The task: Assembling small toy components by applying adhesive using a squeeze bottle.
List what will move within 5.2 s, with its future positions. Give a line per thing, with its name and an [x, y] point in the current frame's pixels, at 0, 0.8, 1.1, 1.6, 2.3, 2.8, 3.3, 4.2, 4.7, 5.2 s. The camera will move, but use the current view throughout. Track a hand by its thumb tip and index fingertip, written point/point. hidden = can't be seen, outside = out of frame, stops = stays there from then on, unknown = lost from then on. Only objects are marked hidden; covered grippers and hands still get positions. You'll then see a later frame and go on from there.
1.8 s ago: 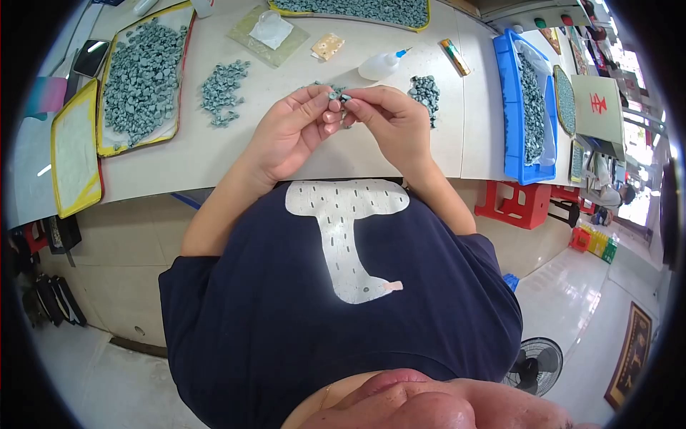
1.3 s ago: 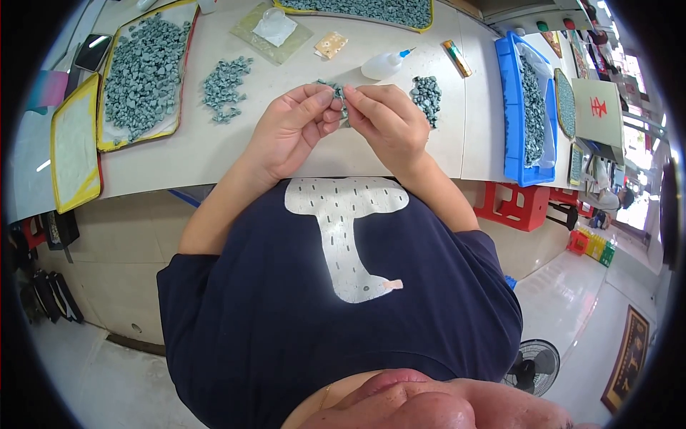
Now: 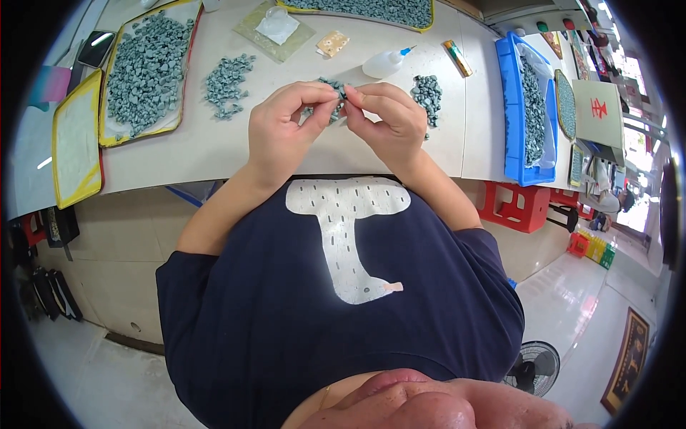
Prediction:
white squeeze glue bottle with blue nozzle: [385, 63] [385, 63] [386, 64] [394, 84] [381, 90] [387, 85] [377, 74] [370, 73] stops
left hand: [331, 105]/[332, 94] [304, 111]/[299, 101] [304, 112]/[301, 100] [316, 89]/[331, 86] [306, 90]/[313, 85] [308, 92]/[314, 86] [314, 93]/[323, 89] [320, 97]/[330, 96] stops
right hand: [349, 102]/[348, 90] [411, 84]/[416, 69] [378, 70]/[390, 57] [376, 95]/[388, 64] [384, 96]/[379, 73] [386, 93]/[387, 69] [373, 86]/[385, 62] [358, 98]/[356, 87] [346, 111]/[344, 99] [349, 103]/[347, 92]

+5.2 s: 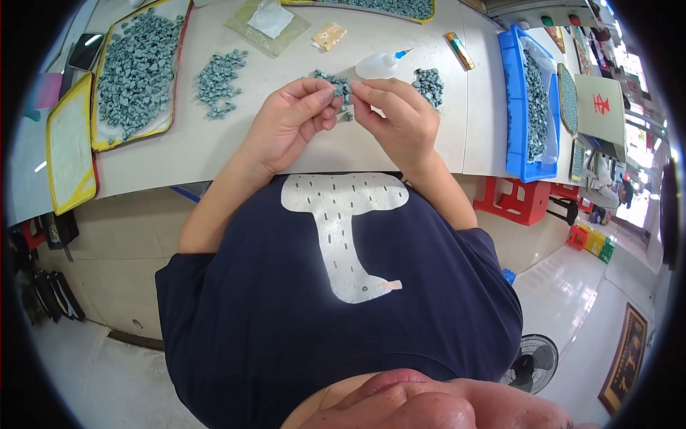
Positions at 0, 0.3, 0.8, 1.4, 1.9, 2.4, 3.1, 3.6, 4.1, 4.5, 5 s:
white squeeze glue bottle with blue nozzle: [378, 65] [378, 65] [378, 65] [378, 65] [378, 65] [378, 65] [378, 65] [378, 65] [378, 65] [391, 69] [390, 77]
left hand: [323, 92]/[332, 89] [322, 93]/[329, 89] [327, 101]/[331, 94] [332, 105]/[331, 94] [331, 102]/[333, 90] [333, 107]/[334, 95] [331, 108]/[334, 98] [314, 100]/[313, 91] [240, 91]/[239, 81] [313, 87]/[322, 82] [305, 74]/[319, 78]
right hand: [356, 97]/[355, 85] [352, 102]/[349, 90] [352, 105]/[351, 96] [355, 103]/[355, 93] [356, 101]/[350, 86] [355, 106]/[351, 93] [353, 110]/[349, 93] [366, 94]/[364, 81] [388, 63]/[408, 35] [375, 67]/[393, 40] [380, 92]/[389, 63]

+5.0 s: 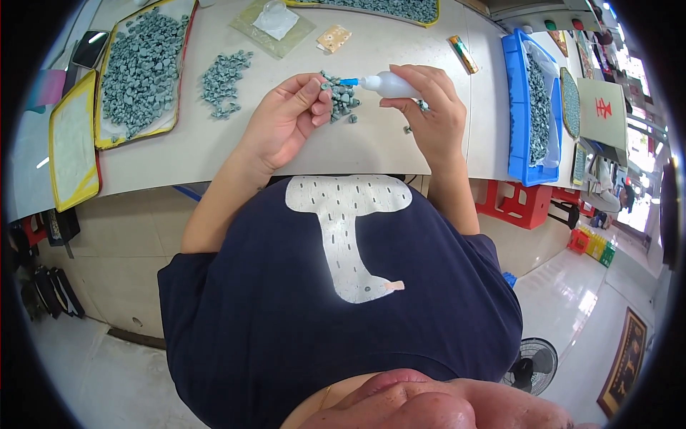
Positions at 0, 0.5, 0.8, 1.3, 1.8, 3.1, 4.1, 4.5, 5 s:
white squeeze glue bottle with blue nozzle: [394, 85] [394, 84] [390, 82] [382, 65] [378, 61] stops
small grey-green toy piece: [326, 86] [324, 86] [324, 86] [324, 87] [324, 89] [333, 95] [337, 100] [338, 100] [343, 101]
right hand: [385, 98]/[393, 70] [394, 91]/[395, 69] [391, 90]/[390, 67] [381, 77]/[393, 57] [413, 110]/[413, 100] [351, 101]/[346, 87] [348, 107]/[347, 100] [351, 108]/[353, 102] [356, 107]/[357, 99]

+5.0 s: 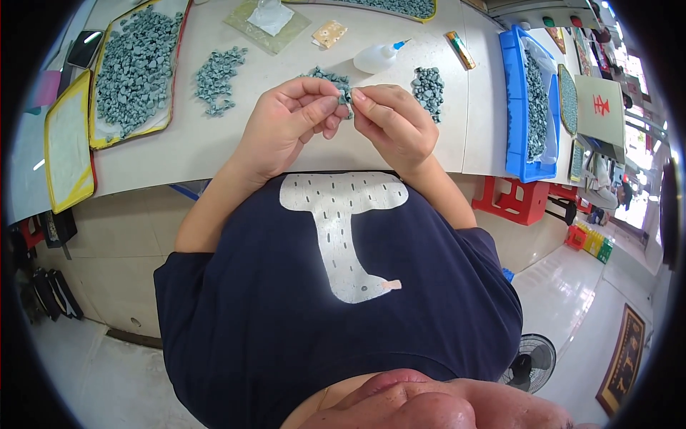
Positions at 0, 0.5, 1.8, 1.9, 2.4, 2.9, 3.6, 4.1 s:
left hand: [325, 100]/[336, 92] [324, 103]/[330, 94] [333, 105]/[327, 72] [333, 102]/[324, 70] [342, 99]/[333, 72] [340, 101]/[337, 80] [258, 62]/[254, 49] [272, 60]/[270, 53]
right hand: [356, 103]/[358, 94] [349, 112]/[349, 98] [356, 105]/[353, 97] [355, 105]/[353, 95] [361, 105]/[358, 92] [358, 103]/[352, 87] [424, 70]/[442, 51] [371, 71]/[383, 45]

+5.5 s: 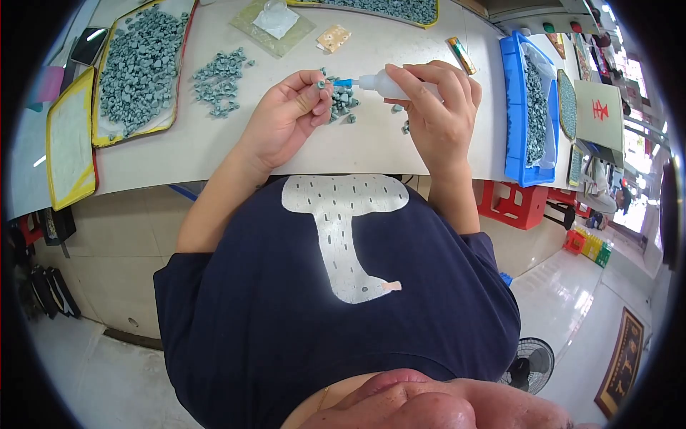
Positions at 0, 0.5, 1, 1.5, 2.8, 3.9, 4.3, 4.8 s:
white squeeze glue bottle with blue nozzle: [392, 84] [397, 67] stops
small grey-green toy piece: [322, 85] [334, 86] [339, 94] [340, 100] [339, 90] [351, 102] [355, 107] [347, 94]
small dark grey-green toy part: hidden hidden hidden [385, 103] [344, 90] [356, 102] [359, 107] [351, 95]
left hand: [314, 85]/[323, 82] [323, 91]/[330, 82] [331, 99]/[334, 90] [331, 103]/[335, 95] [327, 101]/[329, 91] [335, 114]/[346, 103] [337, 116]/[346, 105] [336, 102]/[342, 96]
right hand: [397, 92]/[394, 68] [390, 77]/[403, 58] [399, 112]/[411, 95] [382, 111]/[386, 100] [354, 99]/[353, 88] [357, 110]/[359, 93] [356, 113]/[359, 101] [357, 103]/[358, 91]

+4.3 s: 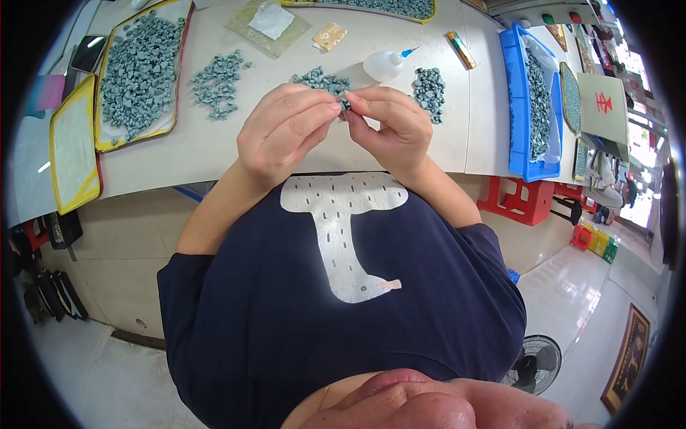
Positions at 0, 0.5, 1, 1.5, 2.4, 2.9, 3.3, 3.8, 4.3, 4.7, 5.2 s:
white squeeze glue bottle with blue nozzle: [384, 64] [384, 64] [384, 64] [382, 60] [391, 69] [380, 73] [375, 78] [368, 79] [397, 52] [373, 57] [371, 56]
small grey-green toy piece: [343, 104] [336, 92] hidden hidden hidden hidden hidden hidden hidden hidden hidden
small dark grey-green toy part: [347, 104] [340, 92] hidden hidden hidden hidden hidden hidden hidden hidden hidden
small grey-green toy piece: hidden hidden hidden hidden [319, 87] [305, 84] [307, 90] [306, 93] [307, 93] [314, 91] [317, 93]
left hand: [326, 114]/[332, 102] [326, 100]/[329, 93] [274, 79]/[279, 64] [241, 76]/[246, 57] [315, 93]/[317, 82] [299, 93]/[303, 77] [302, 92]/[307, 84] [299, 94]/[305, 86] [299, 93]/[302, 85] [309, 96]/[310, 88] [310, 101]/[313, 89]
right hand: [346, 110]/[347, 97] [347, 100]/[346, 88] [365, 95]/[374, 91] [371, 70]/[389, 63] [380, 83]/[389, 49] [383, 84]/[384, 59] [386, 85]/[381, 62] [398, 84]/[376, 63] [390, 62]/[399, 42] [378, 68]/[388, 52] [403, 102]/[407, 94]

